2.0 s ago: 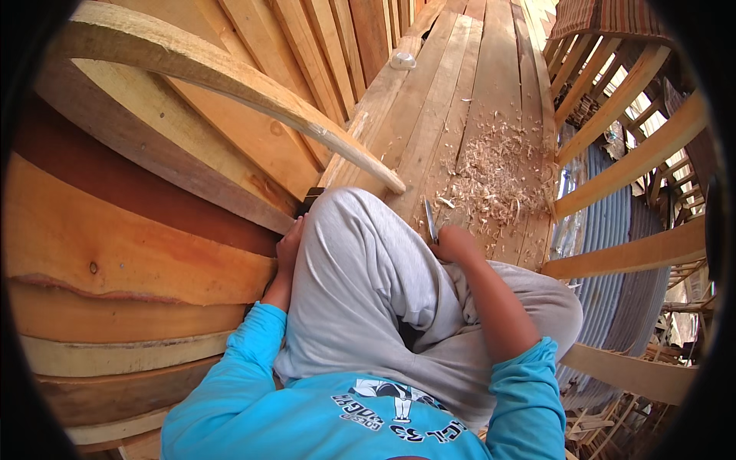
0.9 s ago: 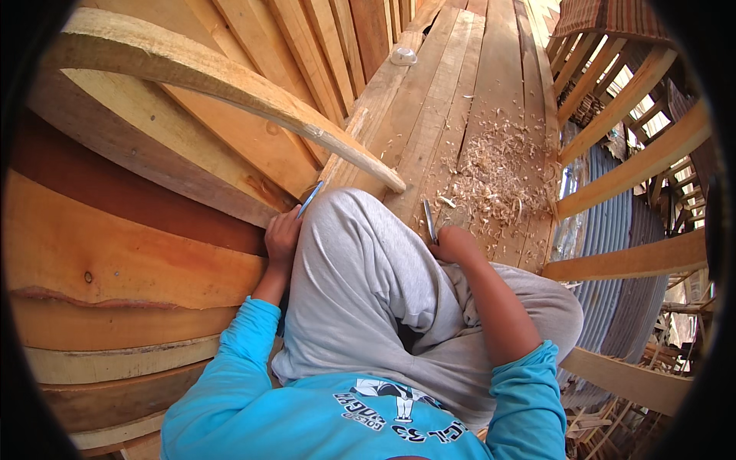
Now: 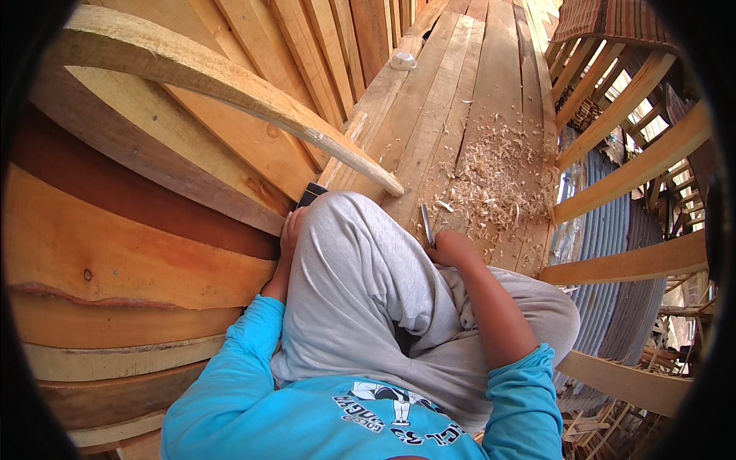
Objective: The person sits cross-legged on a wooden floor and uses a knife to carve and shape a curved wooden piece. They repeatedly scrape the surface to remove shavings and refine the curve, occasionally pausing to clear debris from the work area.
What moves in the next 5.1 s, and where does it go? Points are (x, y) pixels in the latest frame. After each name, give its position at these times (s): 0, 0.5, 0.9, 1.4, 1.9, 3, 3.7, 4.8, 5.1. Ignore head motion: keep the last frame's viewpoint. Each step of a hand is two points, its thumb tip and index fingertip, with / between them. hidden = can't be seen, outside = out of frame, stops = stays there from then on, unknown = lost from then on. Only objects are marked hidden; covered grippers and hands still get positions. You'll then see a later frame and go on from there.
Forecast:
curved wooden piece: (233, 83) (233, 83) (233, 83) (233, 83) (233, 83) (235, 86) (322, 14) (332, 59) (335, 59)
knife: (428, 228) (427, 227) (428, 228) (427, 228) (427, 229) (431, 216) (524, 160) (473, 191) (476, 191)
left hand: (313, 228)/(309, 210) (317, 220)/(311, 202) (312, 216)/(308, 202) (305, 211)/(304, 200) (306, 216)/(304, 204) (252, 76)/(227, 45) outside (365, 36)/(332, 32) (371, 39)/(343, 37)
right hand: (427, 252)/(440, 249) (428, 251)/(440, 250) (429, 252)/(440, 250) (427, 252)/(440, 250) (426, 252)/(439, 249) (434, 237)/(439, 236) (526, 182)/(526, 180) (485, 214)/(483, 207) (482, 213)/(479, 203)

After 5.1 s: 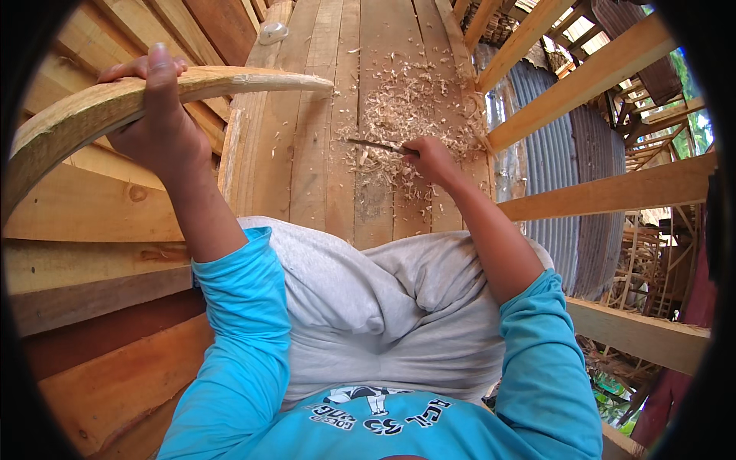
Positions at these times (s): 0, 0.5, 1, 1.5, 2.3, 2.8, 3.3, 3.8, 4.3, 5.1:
knife: (391, 147) (411, 163) (444, 181) (464, 175) (427, 184) (419, 147) (407, 130) (390, 134) (387, 132) (402, 139)
pile of wood shavings: (403, 124) (403, 126) (404, 128) (409, 126) (407, 125) (411, 115) stops
left hand: (163, 52)/(133, 70) (165, 54)/(146, 68) (168, 58)/(148, 75) (167, 60)/(146, 75) (164, 59)/(144, 73) (172, 58)/(143, 66) (169, 57)/(133, 71) (173, 58)/(136, 70) (187, 56)/(144, 63) (172, 60)/(134, 64)
right hand: (405, 169)/(400, 159) (436, 169)/(428, 159) (468, 178)/(458, 168) (489, 174)/(482, 162) (457, 184)/(446, 173) (436, 163)/(431, 150) (419, 152)/(415, 142) (403, 157)/(399, 152) (398, 155)/(398, 148) (425, 147)/(424, 139)

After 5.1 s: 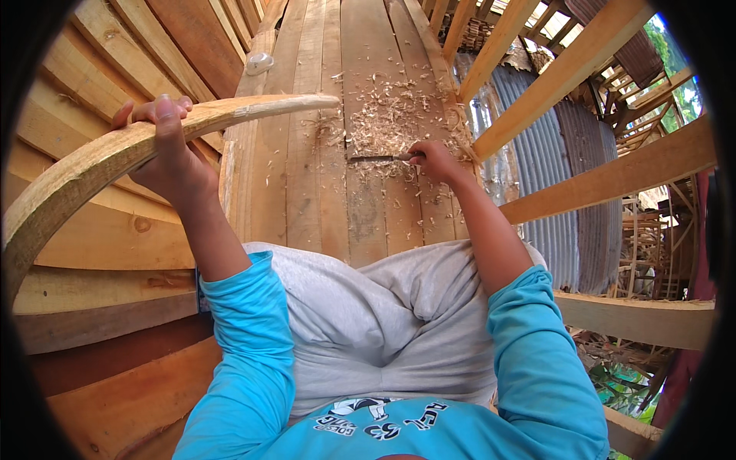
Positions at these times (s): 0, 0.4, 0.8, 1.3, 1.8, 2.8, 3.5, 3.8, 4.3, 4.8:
curved wooden piece: (144, 139) (141, 142) (143, 138) (150, 130) (156, 131) (151, 134) (148, 137) (149, 136) (147, 137) (130, 138)
knife: (389, 158) (398, 165) (400, 164) (418, 175) (442, 219) (404, 183) (396, 194) (410, 150) (395, 184) (357, 191)
left hand: (167, 103)/(132, 106) (171, 102)/(134, 106) (180, 99)/(140, 100) (182, 94)/(143, 97) (179, 94)/(144, 96) (183, 98)/(147, 96) (176, 99)/(142, 102) (179, 99)/(145, 100) (176, 100)/(144, 101) (160, 94)/(126, 101)
right hand: (411, 163)/(410, 156) (422, 164)/(420, 156) (423, 163)/(422, 155) (444, 168)/(437, 160) (465, 199)/(454, 197) (435, 188)/(428, 186) (422, 187)/(422, 188) (434, 168)/(431, 168) (420, 184)/(419, 185) (386, 195)/(377, 187)

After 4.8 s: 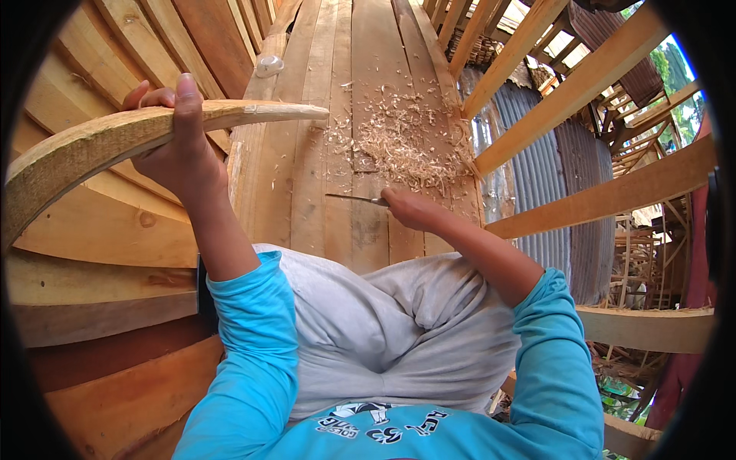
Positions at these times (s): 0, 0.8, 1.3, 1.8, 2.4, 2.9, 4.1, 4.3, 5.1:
curved wooden piece: (149, 127) (124, 146) (125, 143) (122, 148) (136, 127) (155, 69) (113, 133) stops
knife: (363, 199) (350, 149) (351, 152) (343, 133) (347, 155) (354, 150) (368, 168) (400, 224) (400, 224)
pile of wood shavings: (405, 151) (401, 147) (400, 148) (395, 146) (423, 153) stops
left hand: (187, 85)/(148, 88) (149, 99)/(107, 108) (155, 95)/(112, 102) (151, 98)/(111, 105) (182, 86)/(136, 87) (177, 40)/(116, 56) (107, 91)/(26, 165) (103, 98)/(25, 166) (463, 297)/(444, 257)
right hand: (391, 205)/(383, 197) (357, 186)/(351, 162) (354, 185)/(355, 164) (349, 168)/(351, 149) (349, 182)/(352, 178) (337, 178)/(346, 174) (344, 163)/(353, 156) (364, 142)/(375, 140) (377, 140)/(378, 135)

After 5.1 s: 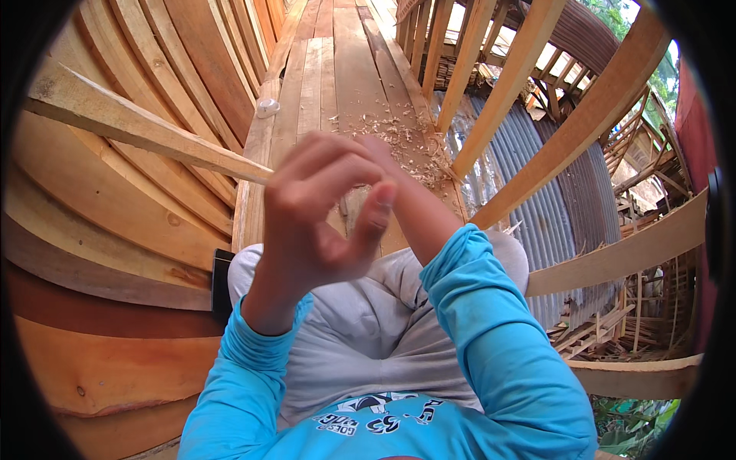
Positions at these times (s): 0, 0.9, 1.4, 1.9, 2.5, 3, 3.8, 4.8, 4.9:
curved wooden piece: (155, 133) (155, 133) (155, 133) (155, 133) (155, 133) (155, 133) (155, 133) (165, 117) (179, 96)
knife: (343, 207) (343, 207) (343, 207) (343, 207) (343, 207) (343, 207) (343, 207) (363, 178) (383, 170)
left hand: (369, 188)/(354, 169) (462, 323)/(450, 316) (332, 144)/(330, 135) (323, 138)/(315, 134) (313, 134)/(308, 133) (309, 141)/(306, 140) (359, 103)/(365, 103) (193, 107)/(161, 109) (217, 91)/(178, 88)
right hand: (354, 159)/(356, 155) (387, 116)/(391, 122) (300, 147)/(311, 140) (264, 218)/(292, 231) (224, 330)/(254, 330) (241, 294)/(269, 282) (305, 307)/(304, 298) (362, 196)/(371, 198) (381, 184)/(387, 188)

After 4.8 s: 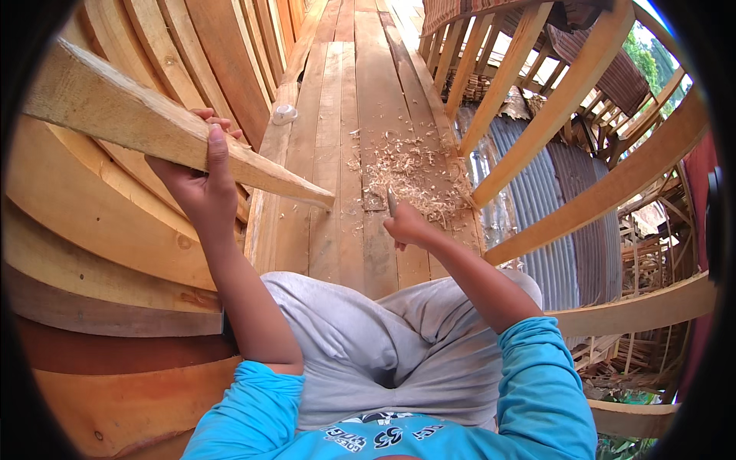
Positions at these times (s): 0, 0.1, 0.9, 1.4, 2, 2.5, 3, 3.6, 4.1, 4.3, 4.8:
curved wooden piece: (184, 137) (208, 113) (411, 78) (360, 41) (331, 170) (343, 157) (335, 148) (304, 149) (317, 173) (310, 171) (313, 162)
knife: (392, 206) (414, 201) (468, 129) (451, 130) (432, 135) (442, 120) (424, 126) (421, 127) (388, 132) stops
left hand: (218, 123)/(178, 120) (253, 110)/(202, 98) (460, 103)/(426, 78) (415, 110)/(373, 64) (156, 148)/(152, 128) (144, 182)/(155, 138) (155, 188)/(171, 137) (176, 162)/(152, 131) (161, 264)/(200, 167) (159, 242)/(193, 168) (163, 204)/(194, 163)
right hand: (387, 223)/(396, 224) (408, 213)/(413, 216) (440, 166)/(471, 138) (438, 161)/(457, 143) (410, 175)/(430, 159) (436, 153)/(438, 154) (420, 151)/(420, 154) (417, 155)/(417, 162) (397, 158)/(400, 184) stops

